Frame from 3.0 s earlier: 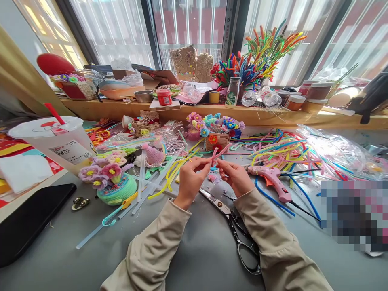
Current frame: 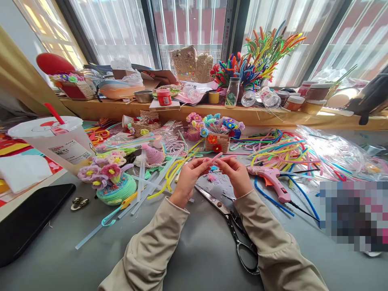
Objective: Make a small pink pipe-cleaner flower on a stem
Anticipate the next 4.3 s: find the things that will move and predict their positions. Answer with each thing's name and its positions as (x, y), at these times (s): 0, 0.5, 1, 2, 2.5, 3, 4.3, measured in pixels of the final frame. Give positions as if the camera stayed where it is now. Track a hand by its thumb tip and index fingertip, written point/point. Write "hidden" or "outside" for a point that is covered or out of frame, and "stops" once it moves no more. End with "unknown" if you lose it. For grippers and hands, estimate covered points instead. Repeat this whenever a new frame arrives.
pink pipe-cleaner flower: (214, 160) (215, 160) (217, 166) (214, 163) (219, 171) (211, 157) (216, 161)
left hand: (210, 164)/(211, 161) (211, 163)/(210, 162) (216, 169)/(216, 169) (209, 162)/(213, 162) (218, 172)/(219, 175) (207, 161)/(207, 159) (212, 166)/(213, 165)

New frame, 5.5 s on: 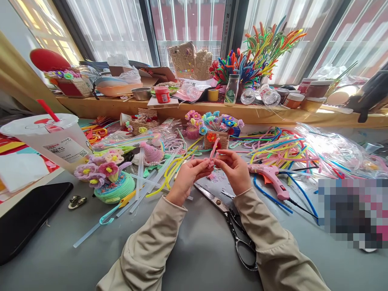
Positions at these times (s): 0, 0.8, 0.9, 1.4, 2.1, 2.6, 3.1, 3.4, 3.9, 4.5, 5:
right hand: (216, 161)/(217, 154) (217, 165)/(211, 163) (217, 166)/(211, 164) (216, 162)/(215, 159) (215, 161)/(215, 161) (217, 160)/(215, 161) (216, 161)/(217, 166) (217, 160)/(215, 164) (219, 163)/(213, 163) (217, 165)/(212, 167) (217, 165)/(214, 167)

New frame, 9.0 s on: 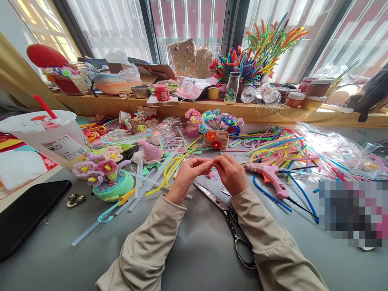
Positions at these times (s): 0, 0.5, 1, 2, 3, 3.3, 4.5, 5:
left hand: (212, 163)/(212, 163) (208, 160)/(209, 158) (211, 161)/(210, 162) (210, 160)/(211, 161) (212, 162)/(215, 161) (209, 160)/(210, 160) (215, 163)/(215, 163) (204, 155)/(210, 154)
right hand: (215, 162)/(212, 166) (213, 162)/(211, 163) (213, 161)/(211, 164) (215, 163)/(213, 164) (213, 161)/(214, 167) (217, 159)/(214, 162) (216, 159)/(213, 166) (218, 158)/(219, 159)

